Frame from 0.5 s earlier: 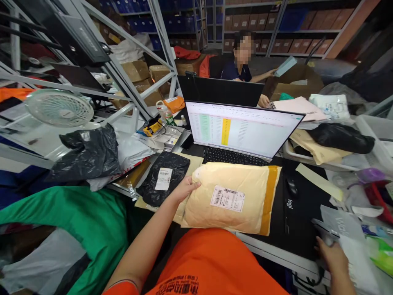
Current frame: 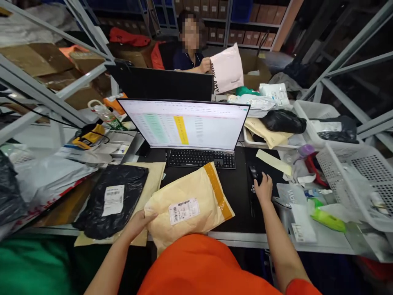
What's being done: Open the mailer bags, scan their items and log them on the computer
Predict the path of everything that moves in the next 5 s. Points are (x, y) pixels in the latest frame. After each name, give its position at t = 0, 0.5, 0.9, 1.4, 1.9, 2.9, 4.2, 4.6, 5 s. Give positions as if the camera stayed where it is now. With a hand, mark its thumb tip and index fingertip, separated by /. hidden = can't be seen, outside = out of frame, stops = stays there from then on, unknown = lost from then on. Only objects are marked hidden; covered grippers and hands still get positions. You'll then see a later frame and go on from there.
yellow padded mailer with orange strip: (187, 209) (190, 209) (190, 209) (190, 208) (190, 208) (190, 207) (186, 208) (177, 216) (175, 212)
black computer mouse: (254, 173) (251, 174) (252, 175) (252, 175) (253, 174) (253, 174) (248, 179) stops
slim black knife: (252, 205) (252, 205) (252, 205) (252, 205) (252, 205) (252, 205) (200, 197) (215, 185) (252, 199)
left hand: (159, 214)/(159, 214) (156, 214)/(155, 213) (154, 214)/(152, 216) (148, 204)/(144, 199) (156, 198)/(156, 194) (157, 196)/(158, 198) (142, 199)/(147, 198) (123, 216)/(132, 214) (124, 212)/(132, 209)
right hand: (256, 179)/(262, 172) (250, 176)/(252, 169) (250, 176)/(251, 170) (250, 177)/(251, 170) (250, 176)/(254, 168) (250, 177)/(256, 168) (209, 205)/(206, 194) (231, 197)/(225, 186) (255, 210)/(258, 201)

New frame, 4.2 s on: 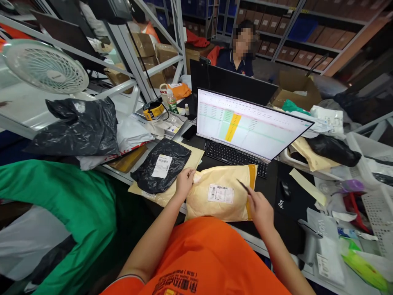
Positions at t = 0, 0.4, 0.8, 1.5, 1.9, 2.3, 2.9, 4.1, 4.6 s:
yellow padded mailer with orange strip: (222, 193) (220, 195) (218, 192) (216, 194) (217, 197) (214, 197) (214, 198) (213, 198) (208, 196)
slim black knife: (244, 187) (258, 182) (281, 211) (283, 222) stops
left hand: (194, 171)/(196, 172) (189, 178)/(191, 179) (188, 175)/(189, 176) (198, 195)/(199, 201) (194, 192)/(191, 200) (199, 190)/(192, 194) (221, 179)/(218, 185) (216, 181)/(213, 185) (208, 168)/(205, 171)
right hand: (250, 197)/(246, 187) (271, 198)/(265, 187) (281, 222)/(285, 216) (212, 193)/(210, 182) (228, 183)/(225, 178) (233, 174)/(230, 176) (227, 190)/(223, 181) (217, 191)/(220, 194) (213, 199)/(217, 203)

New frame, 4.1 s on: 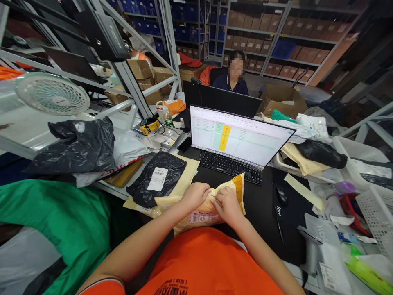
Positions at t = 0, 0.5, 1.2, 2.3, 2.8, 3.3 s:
yellow padded mailer with orange strip: (209, 208) (204, 207) (210, 205) (220, 204) (222, 207) (224, 211)
left hand: (210, 190)/(207, 195) (202, 178)/(200, 181) (204, 195)/(199, 198) (210, 192)/(211, 188) unknown
right hand: (211, 201)/(214, 204) (208, 209)/(211, 213) (192, 210)/(199, 202) (219, 216)/(222, 219) unknown

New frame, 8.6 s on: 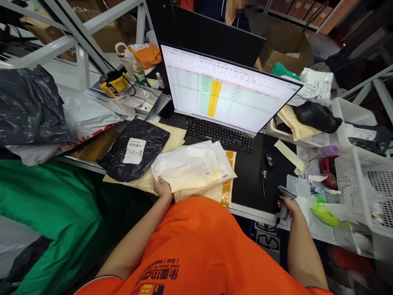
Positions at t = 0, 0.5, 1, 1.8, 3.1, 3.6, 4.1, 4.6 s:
gray handheld barcode scanner: (286, 198) (241, 186) (222, 183) (245, 183) (250, 187) (235, 179) (225, 176) (249, 184)
left hand: (158, 178)/(161, 176) (154, 180)/(158, 180) (154, 181)/(159, 181) (155, 180)/(160, 182) (170, 179)/(166, 176) stops
right hand: (277, 192)/(276, 194) (235, 191)/(236, 192) (220, 191)/(222, 192) (239, 186)/(242, 186) (244, 190)/(245, 189) (228, 182)/(230, 184) (221, 183)/(223, 183) (241, 184)/(243, 184)

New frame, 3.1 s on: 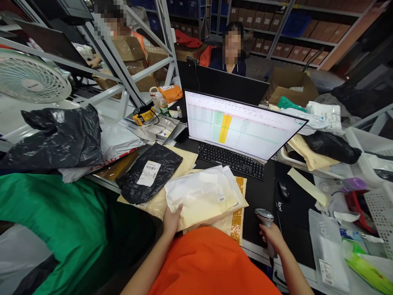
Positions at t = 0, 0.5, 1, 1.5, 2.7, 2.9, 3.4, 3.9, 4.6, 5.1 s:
gray handheld barcode scanner: (266, 222) (247, 210) (236, 206) (263, 218) (264, 222) stops
left hand: (180, 204)/(176, 201) (183, 205)/(177, 203) (181, 206)/(176, 205) (181, 206)/(177, 204) (185, 207)/(182, 203) (192, 207)/(189, 203) (190, 204)/(189, 200) (185, 212)/(182, 206) (185, 212)/(184, 209) (187, 209)/(184, 207)
right hand: (259, 225)/(259, 224) (240, 214)/(242, 217) (233, 215)/(234, 215) (255, 217)/(257, 217) (258, 223)/(258, 220) (258, 224)/(258, 220) (258, 223)/(259, 221) (277, 223)/(274, 221) (278, 192)/(283, 185) (279, 191)/(282, 186)

